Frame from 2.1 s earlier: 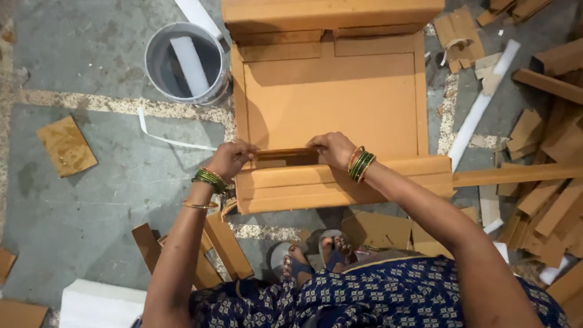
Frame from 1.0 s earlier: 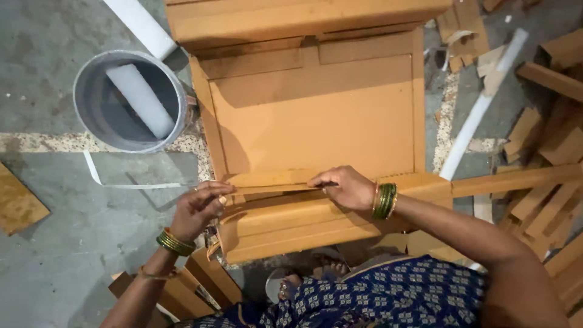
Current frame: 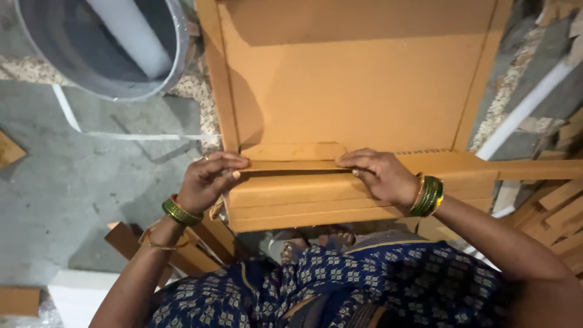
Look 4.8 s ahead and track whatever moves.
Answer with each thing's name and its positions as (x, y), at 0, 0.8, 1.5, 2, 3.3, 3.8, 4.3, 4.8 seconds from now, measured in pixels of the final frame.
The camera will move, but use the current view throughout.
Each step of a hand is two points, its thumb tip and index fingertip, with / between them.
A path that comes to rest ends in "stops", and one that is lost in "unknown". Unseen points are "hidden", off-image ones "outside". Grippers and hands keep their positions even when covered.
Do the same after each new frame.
folded cardboard strip: (291, 159) (290, 162) (298, 164) (298, 162) (300, 156) (299, 158) (282, 174) (286, 165)
left hand: (236, 175)/(243, 165) (236, 177)/(241, 169) (240, 174)/(246, 166) (248, 171)/(253, 163) (269, 173)/(262, 160) (291, 159)/(265, 160) (248, 98)/(242, 101) (256, 132)/(257, 122)
right hand: (356, 170)/(340, 164) (353, 170)/(335, 165) (362, 156)/(333, 151) (363, 164)/(337, 144) (342, 151)/(344, 148) (331, 129)/(333, 133) (304, 152)/(328, 136) (312, 170)/(323, 141)

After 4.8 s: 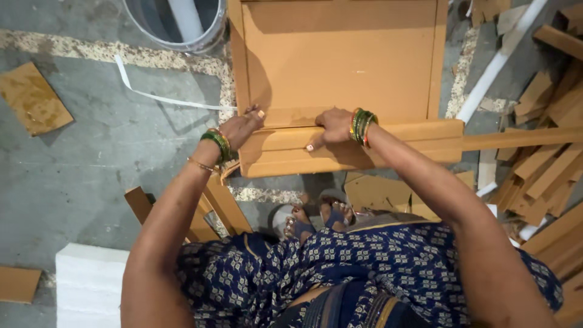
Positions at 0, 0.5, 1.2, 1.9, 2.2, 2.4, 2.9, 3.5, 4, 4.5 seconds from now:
folded cardboard strip: (290, 121) (299, 121) (299, 124) (309, 129) (290, 144) (290, 144) hidden hidden hidden hidden
white foam applicator piece: (186, 16) (186, 16) (186, 16) outside (180, 2) (181, 12) outside outside (217, 93) (235, 184)
folded cardboard strip: (139, 205) (139, 205) (139, 205) (139, 205) (139, 205) (146, 202) (101, 140) (143, 68) (185, 106) (219, 145)
left hand: (264, 113)/(263, 115) (285, 105)/(269, 124) (305, 104)/(289, 117) (335, 116)/(317, 112) (235, 115)/(221, 111) (149, 190)/(134, 191) (76, 121)/(81, 114) (98, 35)/(138, 19) (128, 86)/(172, 44) (161, 128)/(217, 84)
right hand: (311, 151)/(320, 133) (315, 104)/(318, 117) (274, 40)/(287, 62) outside unknown

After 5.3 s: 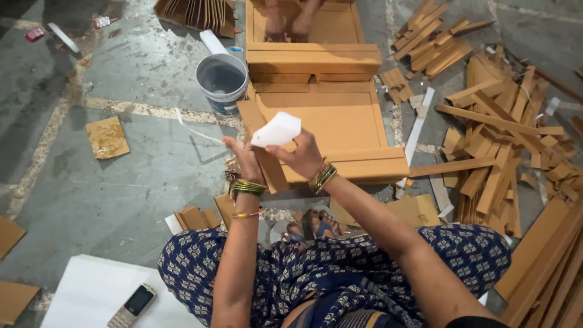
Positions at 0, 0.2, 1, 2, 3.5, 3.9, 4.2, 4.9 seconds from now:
white foam applicator piece: (277, 130) (286, 95) (288, 93) (288, 105) (295, 170) (277, 144) (272, 170) (212, 78)
folded cardboard strip: (263, 148) (275, 148) (266, 147) (263, 151) (232, 144) (239, 146) (227, 143) (226, 145)
left hand: (223, 135)/(263, 124) (234, 136)/(267, 128) (245, 140)/(260, 132) (236, 145)/(259, 133) (194, 156)/(228, 125) (196, 157)/(236, 129) (198, 161)/(233, 134) (198, 168)/(227, 145)
right hand: (268, 149)/(274, 129) (275, 114)/(280, 102) (278, 110)/(281, 101) (282, 127)/(284, 117) (292, 185)/(286, 172) (276, 160)/(272, 147) (273, 177)/(263, 165) (224, 85)/(220, 81)

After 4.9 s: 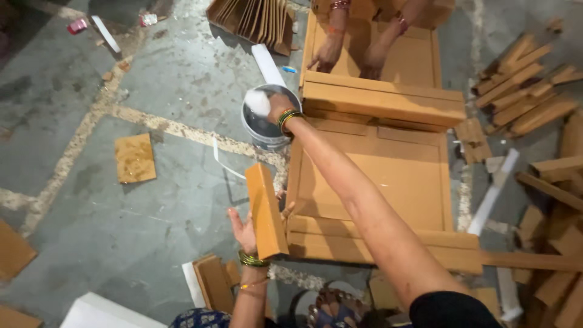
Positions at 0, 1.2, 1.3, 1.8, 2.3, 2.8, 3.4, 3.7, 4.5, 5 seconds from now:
white foam applicator piece: (258, 102) (310, 123) (311, 122) (308, 185) (309, 223) (309, 239) (332, 171) (305, 131) (275, 85) (314, 136)
folded cardboard strip: (266, 210) (263, 197) (262, 197) (272, 196) (274, 199) (275, 203) (277, 209) (268, 204) (256, 202) (255, 195)
left hand: (227, 211)/(263, 190) (230, 201)/(261, 178) (230, 202)/(261, 178) (249, 192)/(267, 180) (254, 194)/(272, 182) (256, 196)/(271, 186) (258, 201)/(275, 192) (247, 199)/(267, 194) (217, 210)/(248, 194) (216, 204)/(249, 183)
right hand: (270, 111)/(266, 106) (314, 124)/(301, 117) (320, 127)/(303, 119) (292, 198)/(298, 182) (293, 227)/(294, 214) (296, 235)/(298, 223) (308, 184)/(313, 173) (287, 148)/(298, 136) (270, 108)/(271, 95) (307, 131)/(309, 123)

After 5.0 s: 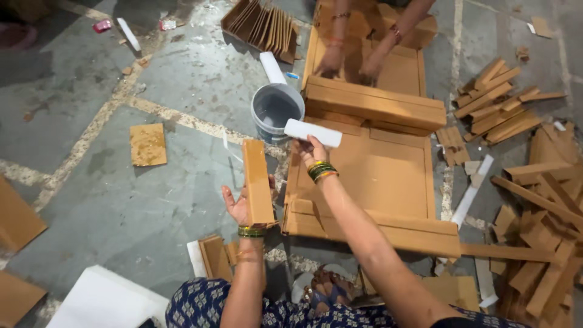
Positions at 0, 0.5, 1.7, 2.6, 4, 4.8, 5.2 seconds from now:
white foam applicator piece: (313, 133) (317, 136) (331, 153) (307, 242) (310, 202) (318, 200) (319, 224)
folded cardboard strip: (259, 182) (265, 181) (287, 197) (273, 188) (284, 187) (274, 185) (276, 185)
left hand: (222, 189)/(254, 170) (239, 181)/(267, 170) (270, 185)/(292, 177) (257, 181)/(272, 179) (266, 180)/(281, 176) (256, 182)/(276, 179) (257, 181)/(274, 174)
right hand: (307, 127)/(309, 122) (309, 147)/(309, 132) (324, 165)/(332, 149) (306, 245)/(305, 221) (309, 217)/(308, 207) (315, 213)/(316, 201) (313, 237)/(313, 223)

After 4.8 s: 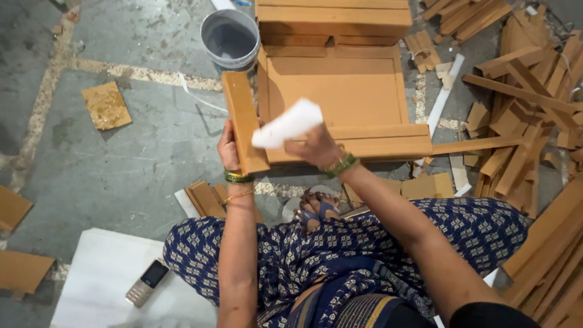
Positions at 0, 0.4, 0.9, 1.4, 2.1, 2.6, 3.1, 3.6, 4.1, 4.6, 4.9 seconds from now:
white foam applicator piece: (287, 124) (290, 145) (289, 144) (277, 89) (227, 63) (237, 64) (237, 63) (243, 67) (247, 67) (229, 62) (235, 79)
folded cardboard strip: (245, 122) (247, 122) (239, 124) (251, 130) (233, 131) (232, 131) (230, 130) (225, 130) (227, 126) (222, 128) (202, 131)
left hand: (226, 122)/(245, 116) (227, 121)/(243, 112) (228, 123)/(242, 115) (231, 127)/(246, 119) (208, 130)/(231, 115) (212, 127)/(228, 114) (209, 127)/(225, 111) (204, 129)/(216, 112) (204, 125)/(222, 109) (198, 130)/(213, 112) (179, 136)/(190, 116)
right hand: (286, 138)/(286, 126) (287, 159)/(284, 145) (284, 148)/(280, 138) (274, 103)/(276, 92) (242, 64)/(228, 44) (242, 79)/(237, 50) (246, 71)/(236, 57) (248, 70)/(244, 65) (247, 73)/(245, 69) (235, 80)/(235, 63) (235, 99)/(240, 80)

